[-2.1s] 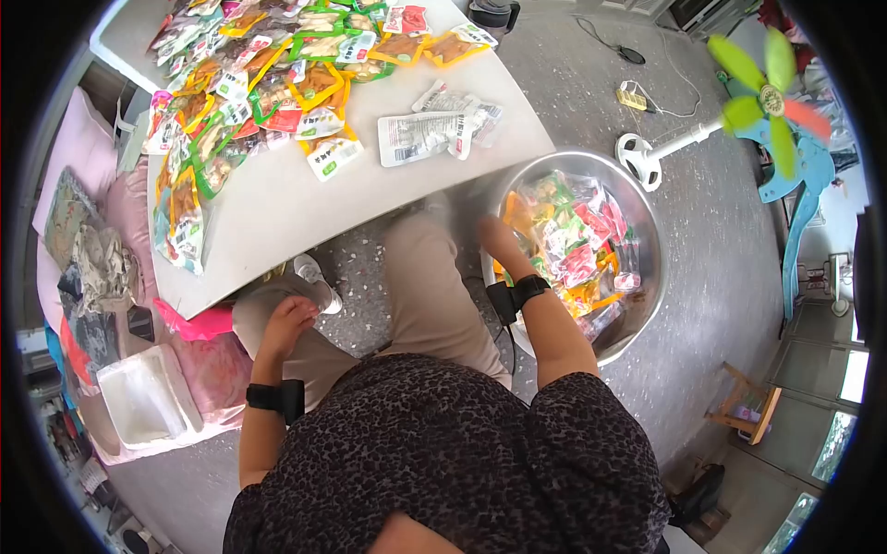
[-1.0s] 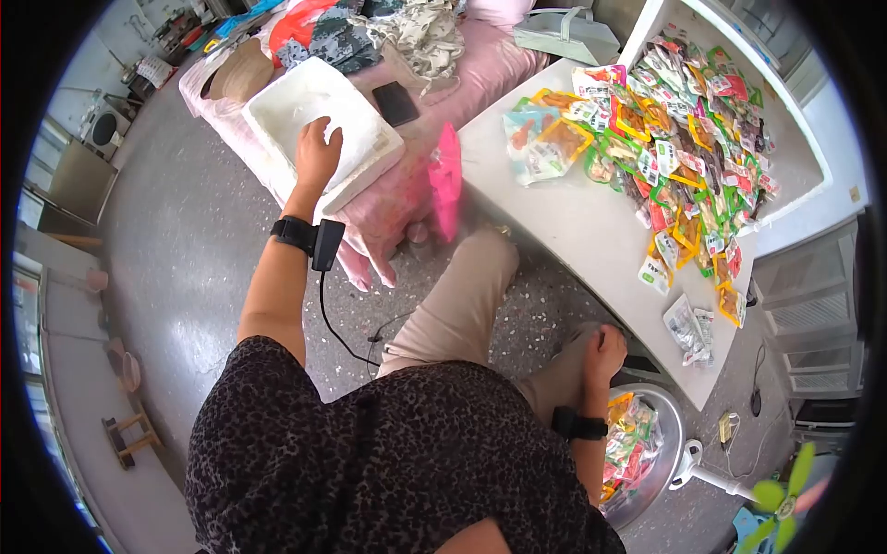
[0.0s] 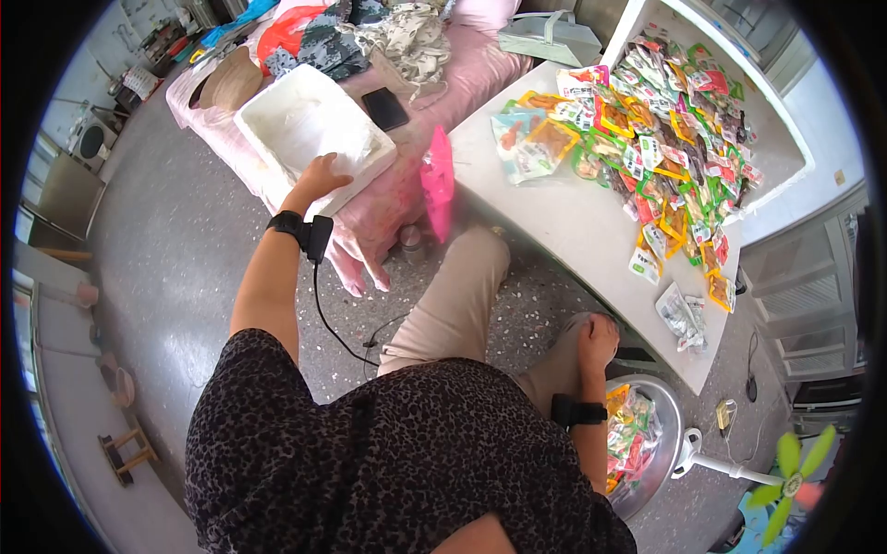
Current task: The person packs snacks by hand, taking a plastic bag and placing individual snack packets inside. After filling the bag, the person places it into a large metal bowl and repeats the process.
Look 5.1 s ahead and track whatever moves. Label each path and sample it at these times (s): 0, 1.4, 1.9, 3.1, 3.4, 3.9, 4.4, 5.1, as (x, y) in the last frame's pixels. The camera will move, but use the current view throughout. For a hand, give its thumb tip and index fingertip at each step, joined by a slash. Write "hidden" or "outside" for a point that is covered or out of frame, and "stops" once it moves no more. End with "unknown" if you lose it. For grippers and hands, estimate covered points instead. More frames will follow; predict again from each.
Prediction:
clear plastic bag: hidden (567, 306) (556, 244) (555, 227) (557, 225) (567, 224) stops
yellow snack packet: (665, 233) (665, 233) (665, 233) (665, 233) (665, 233) (665, 233) (662, 229) (648, 254)
left hand: (345, 174)/(332, 153) (573, 231)/(579, 235) (523, 186)/(521, 183) (594, 267)/(589, 257) (594, 266)/(586, 256) (586, 244)/(582, 239) (598, 258)/(593, 254) (593, 262)/(593, 257)
right hand: (589, 324)/(592, 318) (615, 298)/(604, 280) (605, 254)/(612, 247) (602, 249)/(603, 243) (602, 250)/(603, 244) (611, 252)/(614, 247) (676, 237)/(679, 243) (632, 277)/(633, 277)

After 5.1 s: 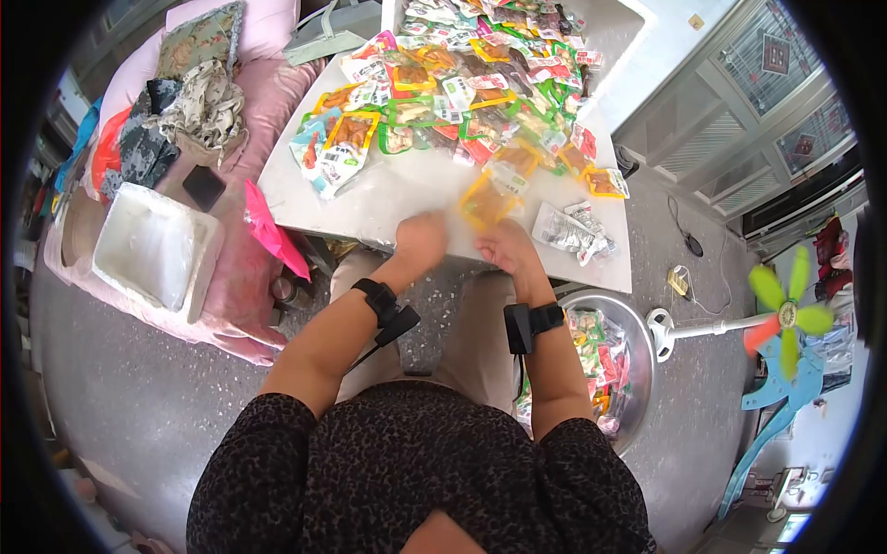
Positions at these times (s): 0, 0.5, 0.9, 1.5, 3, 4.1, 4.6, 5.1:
clear plastic bag: (399, 205) (398, 203) (398, 212) (411, 217) (419, 213) (413, 207) stops
yellow snack packet: (493, 194) (488, 208) (502, 216) (506, 237) (429, 210) (409, 204) stops
yellow snack packet: (518, 157) (518, 157) (518, 157) (518, 157) (518, 157) (514, 184) (507, 235) (499, 246)
left hand: (439, 231)/(437, 226) (441, 227)/(436, 226) (444, 229)/(440, 227) (458, 237)/(454, 231) (473, 240)/(472, 233) (457, 234)/(453, 234) (455, 230)/(452, 227) (451, 226)/(450, 225)
right hand: (486, 225)/(489, 224) (514, 191)/(528, 181) (530, 208)/(525, 201) (542, 233)/(538, 226) (470, 219)/(463, 213) (544, 189)/(540, 184) (539, 234)/(537, 227) (528, 240)/(524, 234)

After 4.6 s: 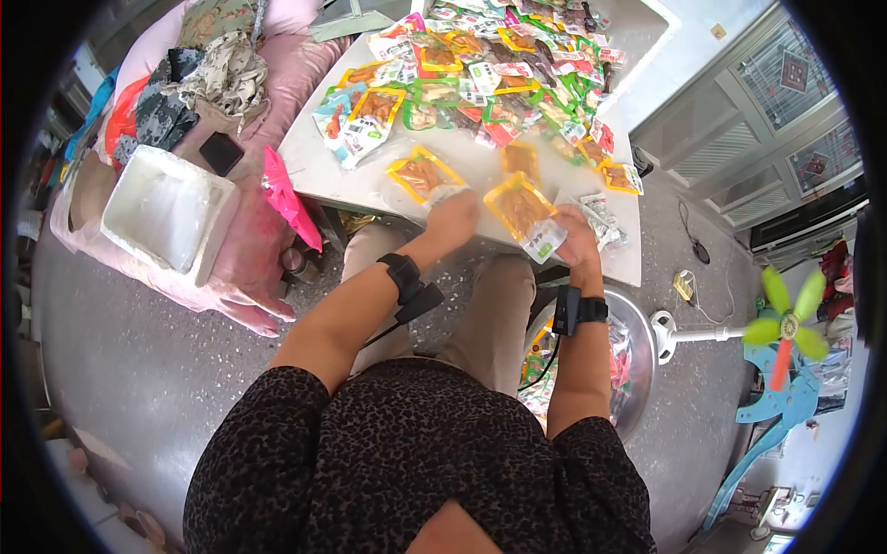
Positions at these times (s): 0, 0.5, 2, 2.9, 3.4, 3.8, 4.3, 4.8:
yellow snack packet: (525, 216) (517, 226) (433, 186) (409, 190) stops
yellow snack packet: (521, 161) (521, 161) (521, 161) (522, 168) (513, 165) (509, 168) (498, 191) (507, 202)
left hand: (475, 206)/(471, 204) (471, 202)/(469, 202) (472, 224)/(477, 211) (469, 220)/(465, 220) (467, 224)/(462, 224) (464, 221)/(461, 220) stops
right hand: (557, 218)/(555, 211) (546, 222)/(542, 217) (484, 218)/(480, 214) (523, 189)/(528, 184) (504, 197)/(512, 185) (488, 183)/(512, 167) (499, 222)/(505, 202) (523, 231)/(527, 221)

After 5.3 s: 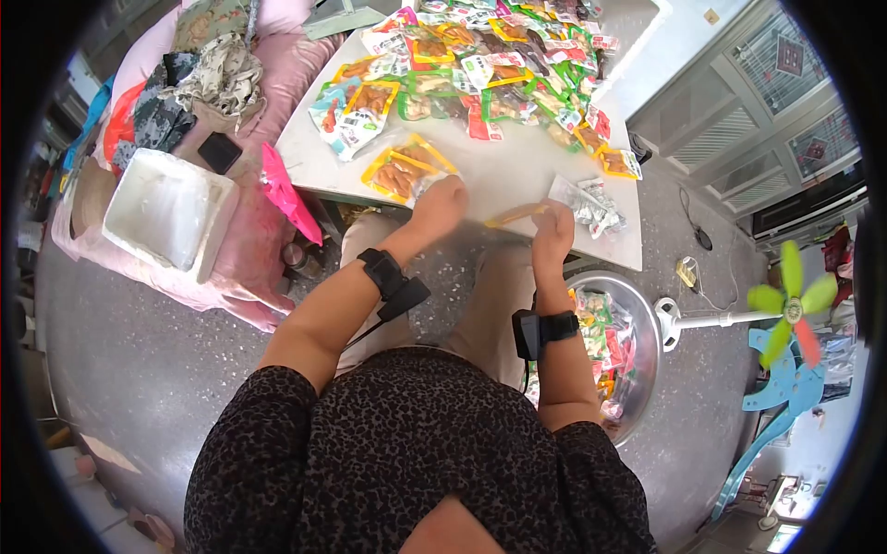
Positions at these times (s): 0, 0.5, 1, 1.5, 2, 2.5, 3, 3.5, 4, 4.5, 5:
yellow snack packet: (521, 215) (504, 208) (507, 207) (516, 214) (515, 207) (515, 206) (509, 210) (488, 203) (489, 194) (444, 166) (428, 160)
left hand: (462, 192)/(458, 193) (469, 202)/(464, 203) (471, 205)/(467, 204) (467, 202)/(463, 201) (459, 190)/(458, 194) (455, 192)/(455, 196) (456, 202)/(451, 205) (468, 203)/(472, 191) (479, 204)/(484, 198) (471, 209)/(469, 206) (462, 206)/(462, 201)
right hand: (547, 214)/(545, 204) (517, 234)/(520, 220) (522, 212)/(525, 204) (539, 228)/(541, 213) (540, 219)/(542, 205) (538, 216)/(541, 201) (534, 213)/(533, 199) (502, 222)/(502, 207) (499, 212)/(496, 201) (471, 192)/(465, 188) (454, 187)/(447, 183)

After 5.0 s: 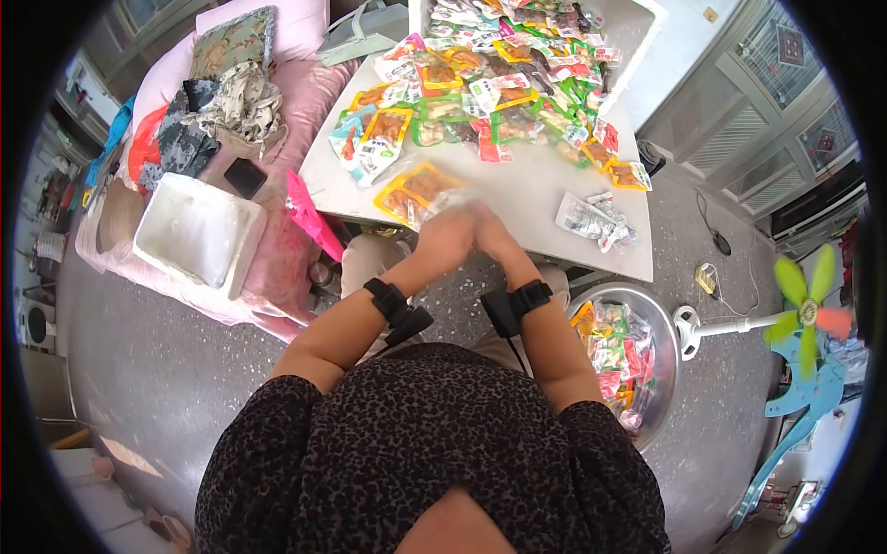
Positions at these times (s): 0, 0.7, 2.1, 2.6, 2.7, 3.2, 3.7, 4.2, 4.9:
clear plastic bag: (427, 197) (427, 197) (507, 298) (636, 370) (638, 388) (630, 434) (592, 424) hidden hidden
left hand: (472, 229)/(471, 224) (443, 254)/(459, 236) (487, 268)/(495, 269) (491, 270)/(497, 275) (481, 280)/(485, 283) (453, 288)/(450, 288) (446, 286)/(445, 287) (433, 282)/(434, 284) (246, 227)/(241, 222)
right hand: (466, 210)/(460, 206) (499, 226)/(500, 222) (533, 306)/(540, 300) (649, 385)/(649, 384) (647, 402)/(647, 402) (641, 445)/(640, 448) (566, 429)/(566, 429) (568, 339)/(570, 334) (494, 279)/(494, 270)

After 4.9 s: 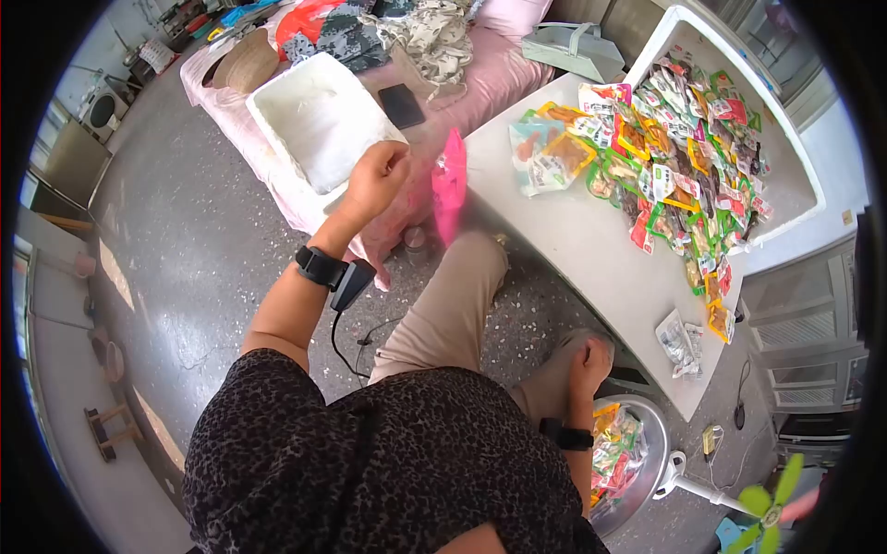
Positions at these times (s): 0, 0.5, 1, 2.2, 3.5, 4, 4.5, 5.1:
clear plastic bag: hidden hidden (334, 131) (500, 247) (579, 295) (585, 240) (579, 228) (575, 225)
left hand: (406, 161)/(403, 152) (339, 164)/(333, 168) (341, 147)/(339, 147) (504, 265)/(503, 267) (545, 242)/(548, 242) (576, 271)/(583, 256) (599, 281)/(592, 270) (595, 264)/(588, 261)
right hand: (584, 349)/(589, 342) (582, 348)/(586, 342) (583, 352)/(586, 346) (583, 342)/(586, 335) (615, 323)/(613, 325) (599, 274)/(598, 276) (599, 262)/(596, 264) (616, 259)/(615, 256)

